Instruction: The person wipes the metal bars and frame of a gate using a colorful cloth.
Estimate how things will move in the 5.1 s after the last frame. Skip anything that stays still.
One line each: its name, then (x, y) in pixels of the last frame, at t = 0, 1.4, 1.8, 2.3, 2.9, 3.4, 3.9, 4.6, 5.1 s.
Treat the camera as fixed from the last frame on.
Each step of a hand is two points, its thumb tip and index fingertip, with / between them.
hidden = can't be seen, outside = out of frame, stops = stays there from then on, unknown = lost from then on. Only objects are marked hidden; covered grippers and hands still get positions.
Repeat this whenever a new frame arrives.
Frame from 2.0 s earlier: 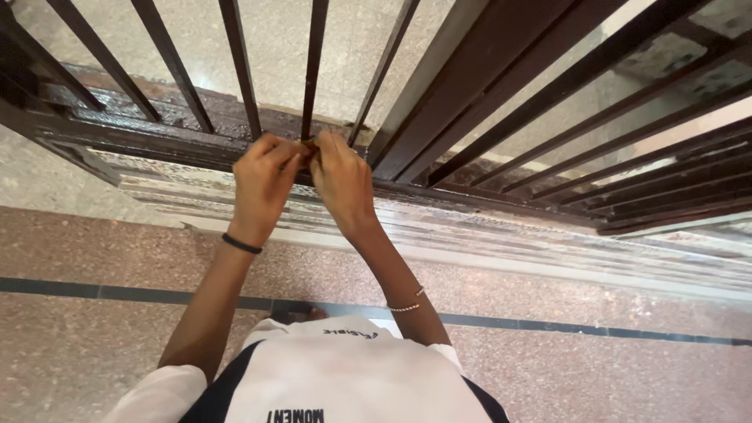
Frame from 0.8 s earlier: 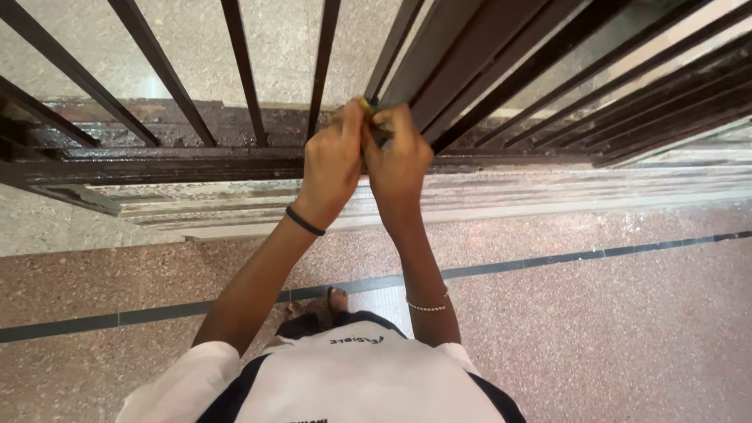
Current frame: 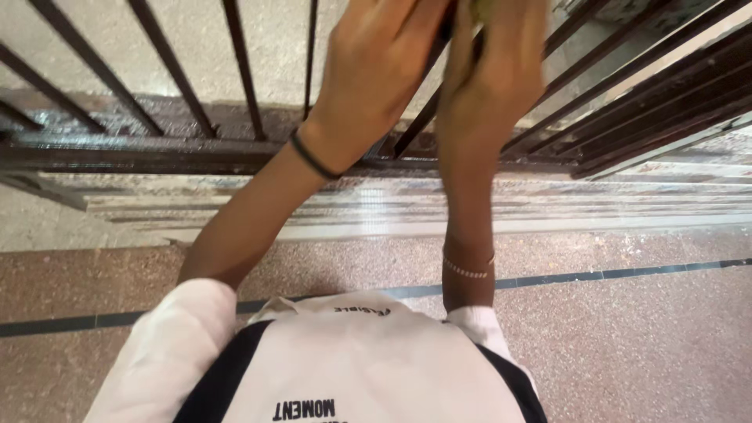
rainbow-striped cloth: (476, 21) (431, 40) (382, 120) (528, 64) (475, 85) (480, 120) (637, 55) (492, 135) (698, 22)
right hand: (460, 6)/(471, 1) (452, 78)/(447, 66) (411, 148)/(407, 141) (529, 95)/(540, 78) (486, 121)/(476, 115) (503, 138)/(505, 127) (636, 75)/(670, 49) (503, 146)/(509, 129) (702, 30)/(705, 22)

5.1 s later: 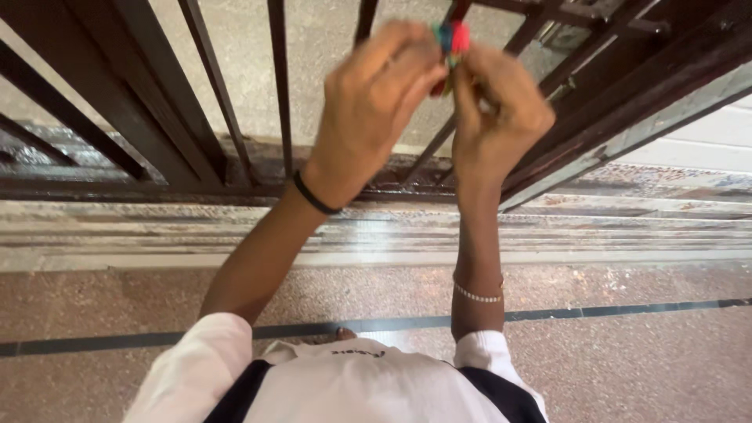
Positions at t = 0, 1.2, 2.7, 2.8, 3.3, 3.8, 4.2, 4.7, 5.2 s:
rainbow-striped cloth: (450, 47) (496, 132) (519, 138) (460, 178) (429, 186) (418, 187) (408, 188) (442, 189) (474, 190)
left hand: (441, 71)/(436, 50) (488, 123)/(486, 123) (498, 157)/(496, 150) (465, 174)/(464, 169) (425, 191)/(424, 183) (484, 111)/(476, 105) (401, 198)/(399, 186) (578, 135)/(580, 120) (457, 199)/(466, 179)
right hand: (463, 57)/(457, 47) (517, 108)/(513, 93) (512, 150)/(506, 147) (476, 175)/(470, 173) (430, 192)/(436, 186) (512, 109)/(525, 102) (414, 199)/(419, 195) (592, 136)/(622, 123) (477, 192)/(481, 183)

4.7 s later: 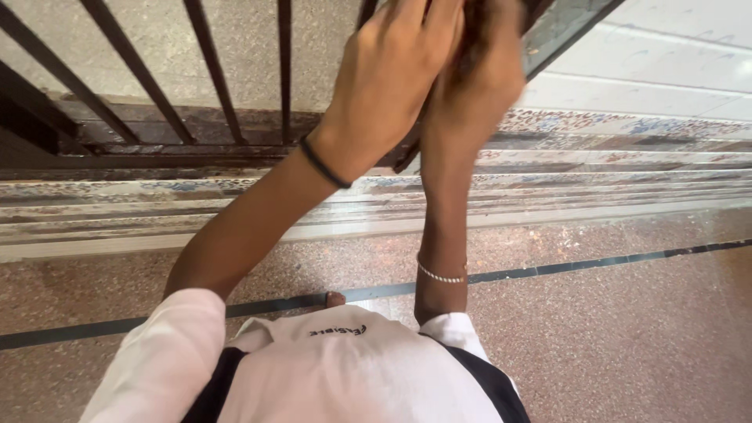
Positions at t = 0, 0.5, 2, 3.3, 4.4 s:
rainbow-striped cloth: (335, 134) (375, 135) hidden outside (192, 89)
left hand: (441, 28)/(437, 3) (358, 147)/(363, 121) unknown
right hand: (448, 21)/outside (378, 137)/(383, 126) (408, 31)/(424, 24) (446, 372)/(479, 400) (341, 361)/(376, 368)

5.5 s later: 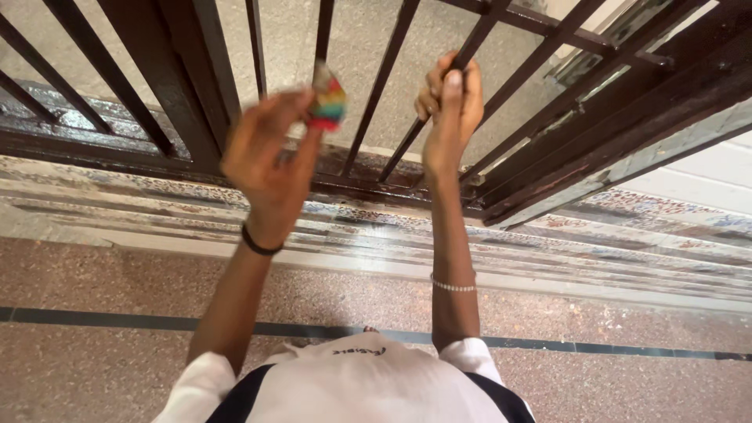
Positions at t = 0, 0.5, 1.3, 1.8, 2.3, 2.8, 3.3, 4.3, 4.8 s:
rainbow-striped cloth: (325, 101) (353, 49) (298, 40) (283, 160) (256, 2) (225, 157) outside (191, 108) (183, 18)
left hand: (327, 113)/(316, 97) (362, 43)/(340, 28) (294, 16)/(276, 13) (283, 148)/(270, 149) outside (232, 142)/(155, 130) outside (225, 103)/(224, 106) (224, 45)/outside
right hand: (454, 74)/(444, 61) (474, 73)/(462, 88) (459, 73)/(462, 92) (458, 73)/(460, 89) (477, 96)/(480, 112) (452, 89)/(456, 114) (452, 100)/(459, 117) (499, 112)/(536, 107) (281, 113)/(351, 121)

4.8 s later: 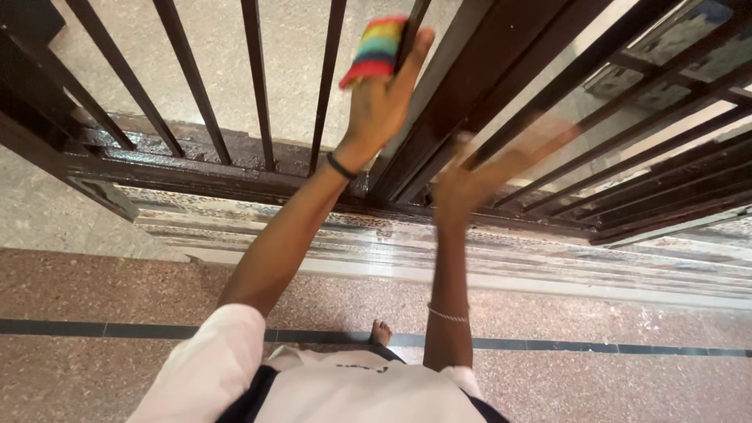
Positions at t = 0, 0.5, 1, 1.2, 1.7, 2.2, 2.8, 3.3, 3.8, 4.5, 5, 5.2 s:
rainbow-striped cloth: (376, 53) (331, 139) (361, 35) (371, 70) (350, 157) (399, 90) (378, 66) (386, 78) (392, 90) (331, 144) (309, 101) (301, 84)
left hand: (402, 74)/(427, 34) (363, 133)/(362, 136) (408, 44)/(415, 20) (409, 78)/(410, 58) (364, 145)/(366, 143) (397, 66)/(394, 40) (384, 85)/(364, 50) (349, 165)/(339, 152) (372, 94)/(371, 65) (318, 155)/(314, 146) (301, 63)/(301, 41) (293, 113)/(292, 85)
right hand: (475, 136)/(555, 141) (391, 107)/(424, 83) (391, 130)/(429, 108) (395, 136)/(442, 115) (404, 131)/(448, 100) (424, 146)/(471, 125) (346, 112)/(380, 81) (336, 167)/(337, 164) (403, 110)/(402, 101) (331, 160)/(333, 156) (321, 64)/(318, 39) (309, 117)/(303, 95)

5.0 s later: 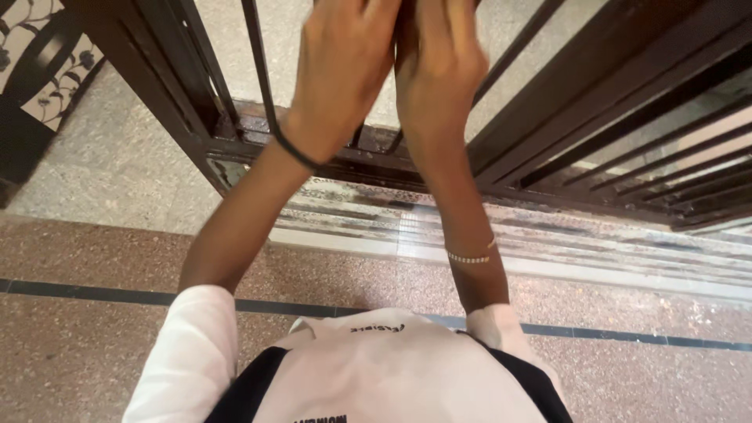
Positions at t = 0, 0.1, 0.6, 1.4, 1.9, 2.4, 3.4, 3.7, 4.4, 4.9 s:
rainbow-striped cloth: (388, 67) (384, 47) (322, 115) (284, 67) (267, 130) hidden hidden outside (160, 66) outside
left hand: (390, 22)/outside (373, 78)/(377, 47) (305, 115)/(306, 108) (295, 47)/(301, 61) (271, 128)/(260, 111) unknown
right hand: (410, 21)/outside (388, 82)/(385, 59) (323, 159)/(327, 125) (392, 89)/(423, 56) (388, 23)/(398, 35) (418, 32)/(431, 46) (408, 44)/(431, 43) (413, 49)/(435, 42) (423, 66)/(436, 73) (429, 71)/(438, 76)

